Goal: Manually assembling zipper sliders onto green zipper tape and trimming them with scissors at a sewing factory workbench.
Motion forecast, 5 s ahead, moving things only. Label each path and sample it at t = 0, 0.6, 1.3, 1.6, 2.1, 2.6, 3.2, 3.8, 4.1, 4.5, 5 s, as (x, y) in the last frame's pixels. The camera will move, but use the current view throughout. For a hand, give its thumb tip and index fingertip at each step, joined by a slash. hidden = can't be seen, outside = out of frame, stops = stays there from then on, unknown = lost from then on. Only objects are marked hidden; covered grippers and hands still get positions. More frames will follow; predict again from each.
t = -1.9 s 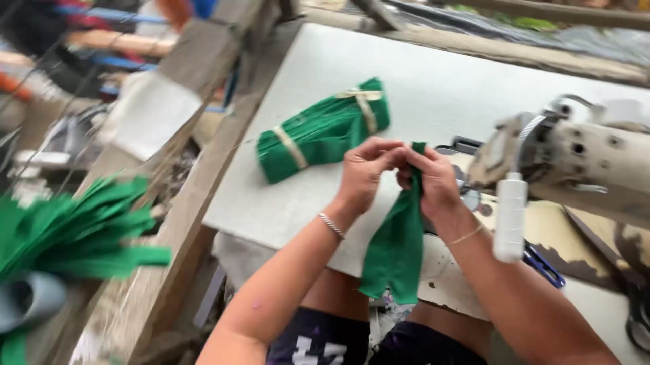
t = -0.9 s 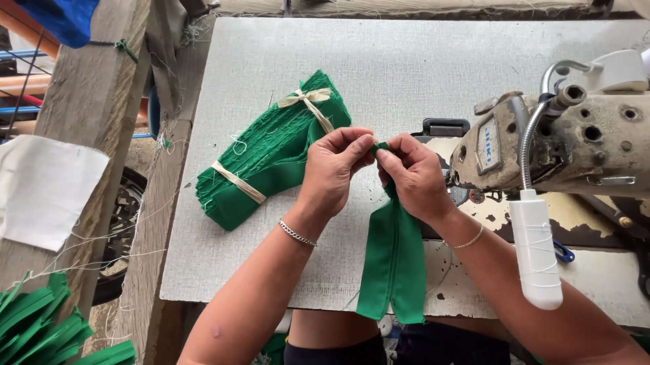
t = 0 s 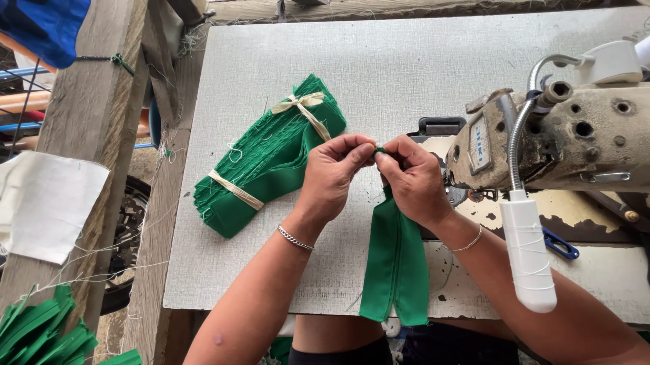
green zipper with fabric panels: (395, 248) (396, 250) (399, 251) (400, 253) (406, 256) (417, 257) (424, 254) (409, 242) (398, 244) (394, 247) (402, 247)
small metal zipper slider: (375, 150) (376, 152) (373, 155) (373, 156) (360, 161) hidden hidden hidden hidden hidden (364, 142)
left hand: (372, 146)/(372, 140) (372, 149)/(378, 145) (370, 157)/(375, 150) (370, 156)/(376, 150) (362, 164)/(360, 158) (363, 165)/(368, 163) (370, 170)/(369, 144) (385, 152)/(380, 138) (372, 150)/(369, 150) (374, 151)/(371, 149) (363, 144)/(362, 142)
right hand: (381, 153)/(378, 163) (382, 156)/(380, 162) (377, 159)/(374, 165) (378, 159)/(374, 165) (374, 167)/(368, 169) (372, 166)/(364, 170) (374, 163)/(369, 172) (390, 144)/(383, 145) (385, 145)/(380, 148) (384, 145)/(374, 148) (377, 152)/(368, 148)

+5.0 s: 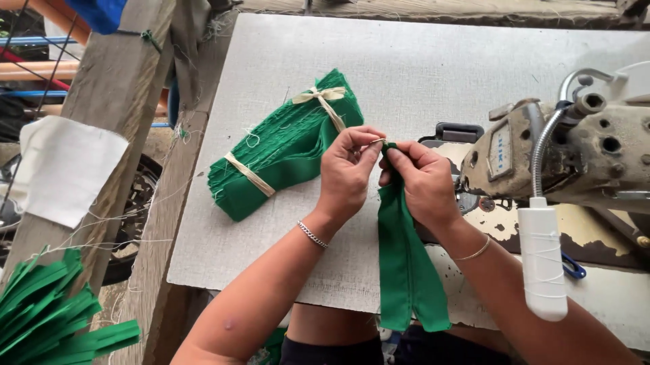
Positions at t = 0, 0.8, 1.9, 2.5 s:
small metal zipper slider: (380, 141) (383, 145) (391, 148) hidden
left hand: (379, 143)/(378, 141) (385, 147)/(382, 144) (389, 150)/(387, 150) (387, 150)/(386, 152)
right hand: (392, 153)/(383, 148) (392, 152)/(385, 158) (392, 154)/(385, 161) (394, 155)/(390, 154)

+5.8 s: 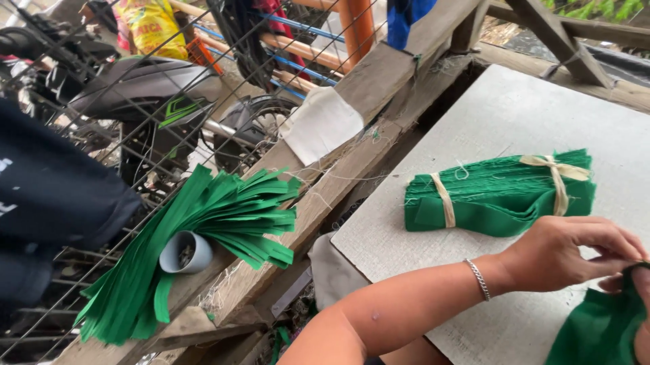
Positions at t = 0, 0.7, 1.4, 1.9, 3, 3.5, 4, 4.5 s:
green zipper with fabric panels: (604, 324) (587, 339) outside outside outside outside outside outside
small metal zipper slider: hidden hidden (624, 255) (636, 262) (632, 256) (637, 264) (623, 252) (616, 256)
left hand: (620, 261)/(622, 256) (624, 262)/(622, 257) (628, 259)/(619, 253) (635, 264)/(625, 258) (630, 261)/(625, 255) (637, 267)/(632, 265) (622, 256)/(618, 252) (612, 259)/(620, 251)

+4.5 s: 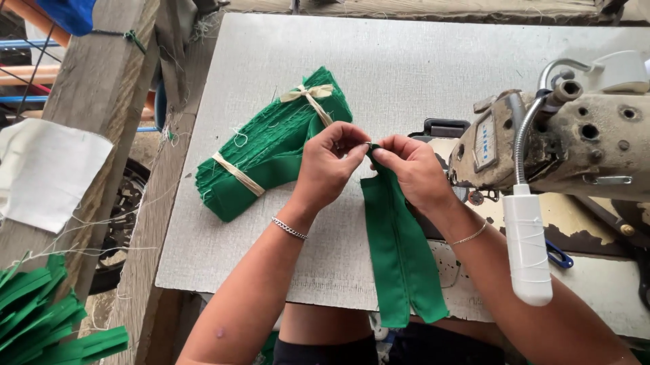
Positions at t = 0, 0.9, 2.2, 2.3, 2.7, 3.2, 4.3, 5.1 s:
green zipper with fabric panels: (398, 241) (402, 241) (404, 236) (402, 237) (407, 246) (388, 239) (383, 235) (381, 236)
left hand: (367, 147)/(367, 138) (369, 147)/(374, 139) (370, 151)/(372, 144) (370, 152)/(372, 145) (369, 157)/(373, 152) (380, 150)/(379, 139) (370, 141)/(375, 135) (369, 142)/(373, 136)
right hand: (372, 152)/(368, 148) (375, 151)/(370, 152) (380, 153)/(371, 151) (378, 153)/(371, 151) (378, 158)/(370, 153) (387, 149)/(380, 146) stops

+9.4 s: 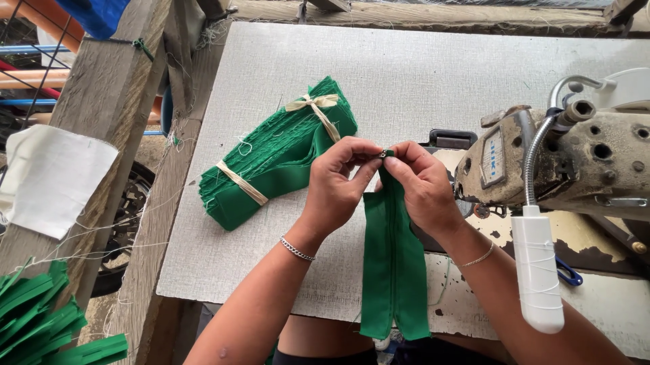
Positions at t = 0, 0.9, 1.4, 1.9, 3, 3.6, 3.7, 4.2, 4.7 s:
green zipper with fabric panels: (393, 249) (391, 247) (381, 249) (383, 250) (385, 264) (384, 267) (385, 268) (385, 270) (377, 264)
small metal zipper slider: (384, 154) (379, 157) (381, 155) (385, 155) (378, 168) (377, 171) (375, 172) (371, 178) (375, 171)
left hand: (379, 160)/(381, 148) (380, 160)/(378, 152) (376, 160)/(376, 155) (377, 160)/(378, 153) (369, 169)/(374, 173) (367, 173)/(372, 177) (365, 174)/(369, 180) (361, 178)/(359, 184) (370, 172)/(372, 172)
right hand: (385, 159)/(380, 158) (384, 162)/(379, 157) (382, 168)/(386, 139) (390, 163)/(387, 154) (387, 167)/(380, 166) (387, 172)/(379, 173) (385, 172)/(377, 174) (377, 182)/(370, 178) (381, 172)/(374, 174)

